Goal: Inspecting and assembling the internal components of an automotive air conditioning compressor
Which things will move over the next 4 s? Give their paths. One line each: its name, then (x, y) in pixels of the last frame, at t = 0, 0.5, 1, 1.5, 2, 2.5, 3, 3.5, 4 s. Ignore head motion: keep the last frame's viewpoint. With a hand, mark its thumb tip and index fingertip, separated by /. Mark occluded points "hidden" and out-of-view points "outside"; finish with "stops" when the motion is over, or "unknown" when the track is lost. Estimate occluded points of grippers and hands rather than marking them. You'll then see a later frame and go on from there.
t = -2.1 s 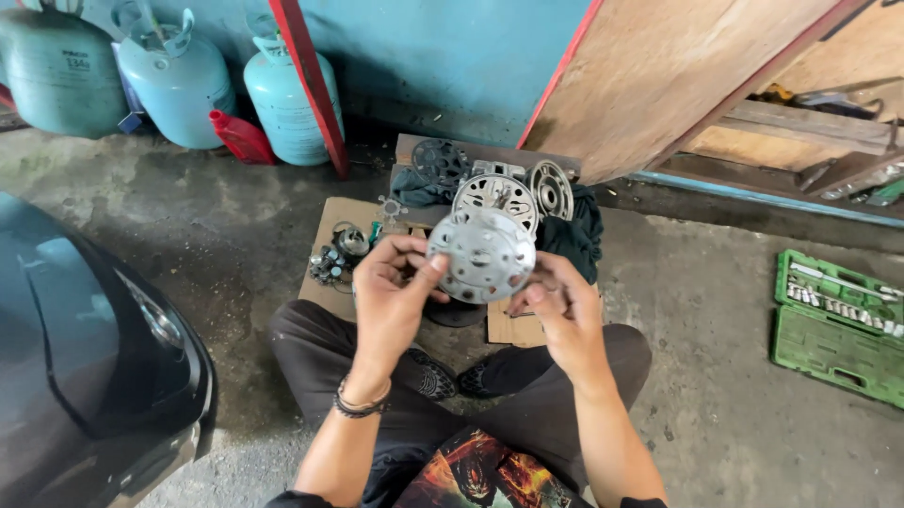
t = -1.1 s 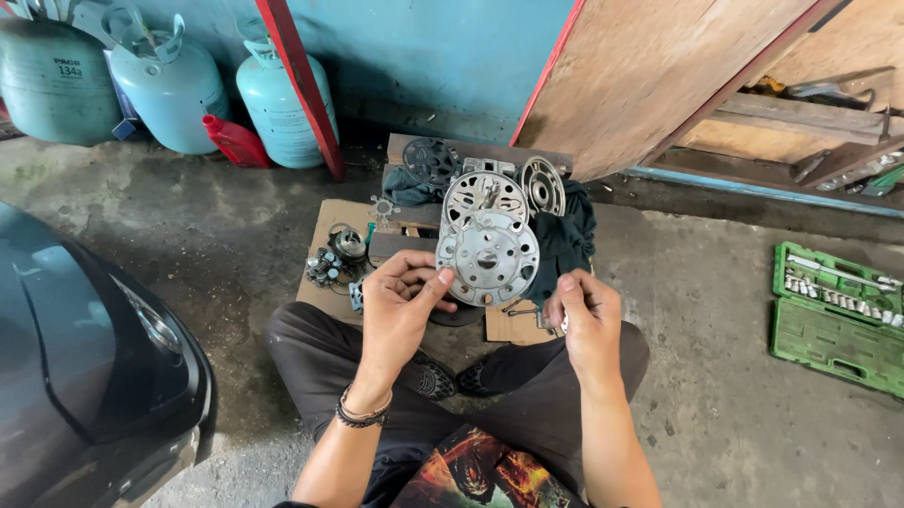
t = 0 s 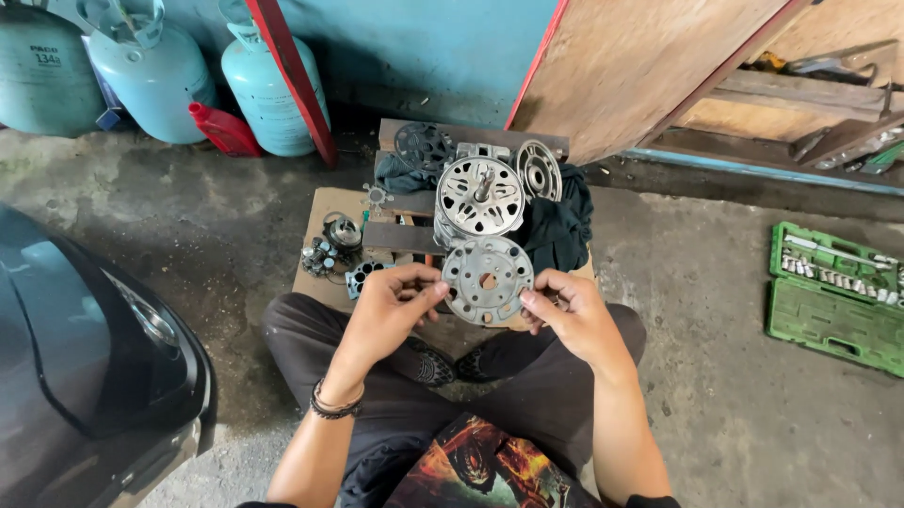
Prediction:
round silver perforated valve plate: (487, 281) (487, 279) (486, 276) (481, 274) (484, 275) (484, 271) (487, 254) stops
left hand: (440, 288)/(445, 286) (441, 284)/(445, 279) (438, 271)/(448, 266) (431, 266)/(443, 260) (434, 267)/(446, 265) (439, 271)/(448, 264) (441, 261)/(448, 257) (437, 257)/(444, 253) (437, 257)/(444, 250)
right hand: (524, 296)/(528, 305) (525, 293)/(528, 305) (520, 297)/(522, 307) (519, 300)/(516, 309) (521, 300)/(518, 305) (524, 291)/(523, 296) (530, 269)/(525, 272) stops

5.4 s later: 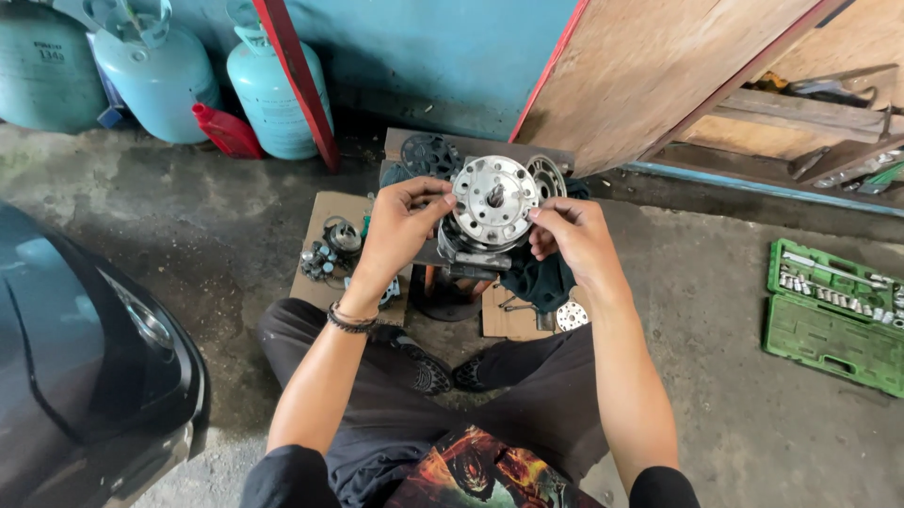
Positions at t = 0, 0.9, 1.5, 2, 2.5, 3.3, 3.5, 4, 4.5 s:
small star-shaped metal reed valve: (386, 203) (386, 203) (386, 203) (386, 203) (386, 203) (386, 203) (381, 206) (375, 212) (394, 245)
left hand: (449, 197)/(452, 188) (448, 208)/(447, 193) (449, 209)/(449, 192) (451, 215)/(450, 195) (454, 215)/(451, 193) (369, 207)/(363, 215) (368, 209)/(359, 203) (360, 213)/(367, 215) (384, 232)/(389, 251)
right hand: (532, 209)/(532, 224) (525, 220)/(525, 235) (531, 215)/(529, 233) (531, 219)/(530, 236) (526, 221)/(528, 236) (552, 226)/(544, 237) (550, 230)/(542, 241) (545, 229)/(538, 243) (558, 261)/(567, 258)

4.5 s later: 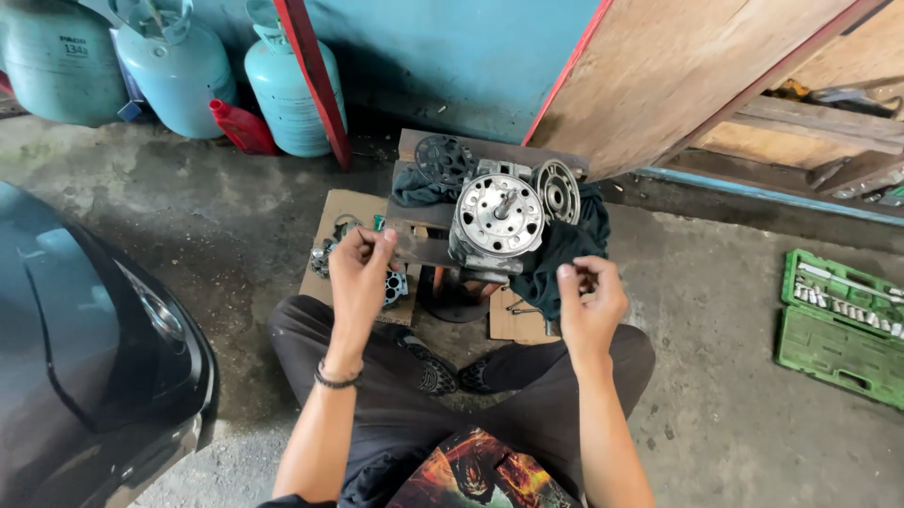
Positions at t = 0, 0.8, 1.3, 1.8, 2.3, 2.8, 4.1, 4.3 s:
small star-shaped metal reed valve: (400, 246) (505, 306) (512, 284) hidden hidden hidden hidden hidden
large dark green rag: (557, 254) (589, 257) (604, 264) (586, 264) (581, 265) (580, 266) stops
left hand: (390, 232)/(395, 251) (496, 293)/(499, 306) (505, 283)/(507, 292) (511, 308)/(525, 284) (536, 334)/(528, 295) (542, 333)/(542, 294) (536, 299)/(538, 263) (563, 326)/(547, 276)
right hand: (565, 265)/(574, 262) (545, 273)/(567, 268) (576, 295)/(583, 294) (515, 304)/(521, 278) (532, 314)/(551, 273) (531, 323)/(555, 279) (548, 322)/(544, 299) (561, 340)/(537, 315)

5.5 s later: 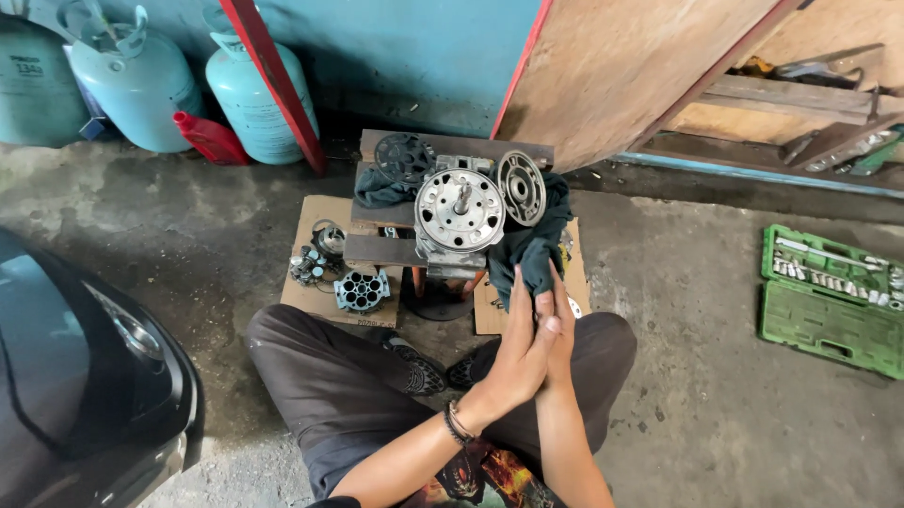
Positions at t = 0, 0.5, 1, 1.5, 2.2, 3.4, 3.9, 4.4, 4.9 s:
small star-shaped metal reed valve: hidden hidden (511, 302) (493, 298) (492, 297) (468, 256) (464, 236) (472, 222) (466, 210)
large dark green rag: (527, 251) (547, 261) (540, 254) (540, 242) (492, 275) stops
left hand: (557, 318)/(525, 263) (503, 280)/(528, 246) (491, 282)/(517, 253) (463, 279)/(508, 259) (490, 305)/(484, 234) (450, 254)/(450, 241) (437, 230)/(436, 222) (447, 241)/(444, 217) (437, 218)/(438, 194)
right hand: (534, 299)/(545, 262) (554, 323)/(545, 305) (529, 286)/(536, 279) (509, 275)/(524, 238) (495, 316)/(497, 305) (498, 257)/(494, 241) (488, 257)/(484, 250) (512, 203)/(509, 205) (495, 177)/(487, 174)

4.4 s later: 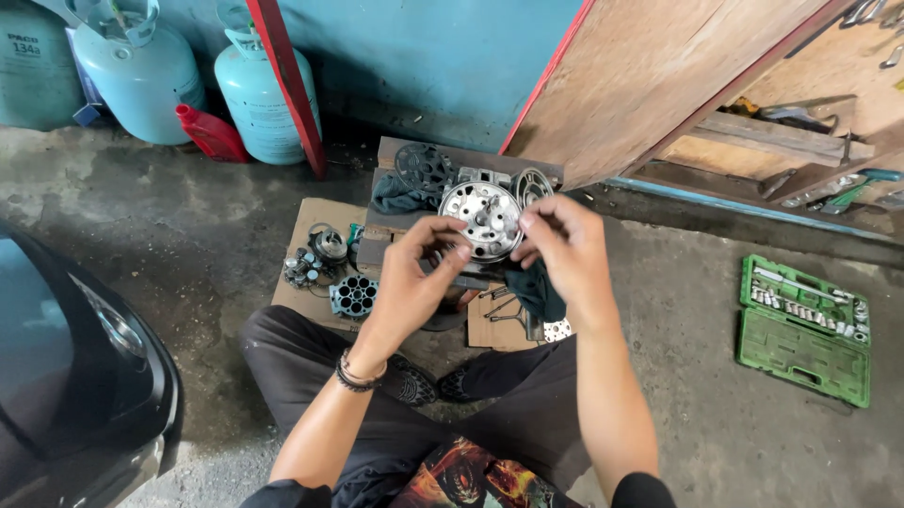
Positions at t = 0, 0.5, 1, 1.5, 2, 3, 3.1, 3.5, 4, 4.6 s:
left hand: (467, 250)/(466, 227) (458, 227)/(461, 204) (464, 238)/(462, 208) (483, 244)/(469, 214) (476, 240)/(468, 217) (478, 238)/(470, 217) (479, 238)/(470, 217) (479, 236)/(472, 215) (472, 226)/(469, 217) (451, 227)/(462, 211)
right hand: (529, 217)/(524, 219) (513, 190)/(504, 187) (493, 205)/(480, 199) (493, 207)/(487, 200) (503, 223)/(499, 213) (503, 228)/(499, 223) (503, 227)/(499, 223) (503, 226)/(496, 227) (501, 223)/(494, 228) (497, 228)/(492, 221)

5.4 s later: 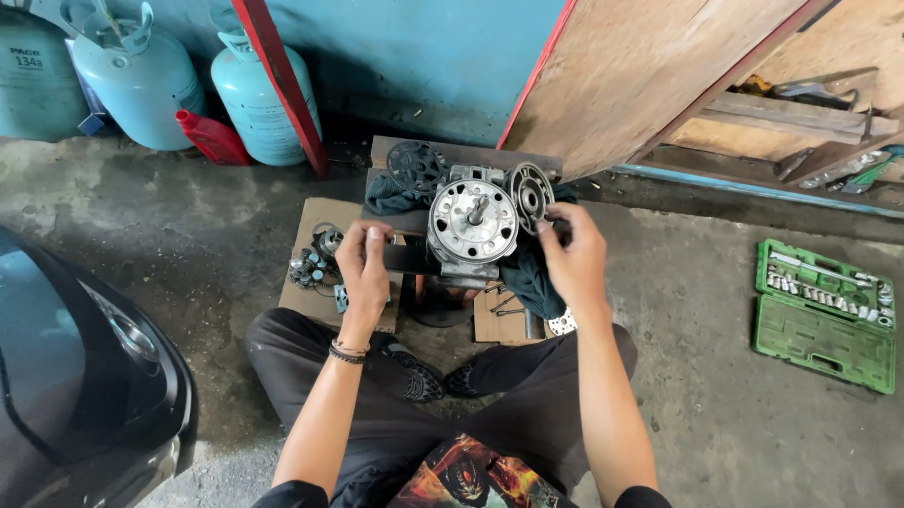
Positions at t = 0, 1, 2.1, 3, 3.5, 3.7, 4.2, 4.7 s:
large dark green rag: (531, 275) (531, 275) (578, 272) (545, 277) (545, 276) (550, 266) (542, 287) (540, 284)
round black perforated gasket: (415, 167) (407, 161) (360, 277) (507, 319) (529, 317) (527, 312) (524, 301) (511, 306)
left hand: (372, 224)/(394, 234) (373, 173)/(380, 175) (316, 297)/(329, 294) (507, 326)/(515, 312) (524, 322)/(532, 274) (520, 314)/(537, 276) (485, 274)/(544, 273) (482, 283)/(525, 259)
right hand: (539, 227)/(546, 210) (535, 231)/(535, 222) (631, 298)/(617, 293) (519, 351)/(519, 328) (524, 358)/(517, 308) (527, 333)/(536, 289) (523, 372)/(511, 348) (518, 358)/(512, 336)

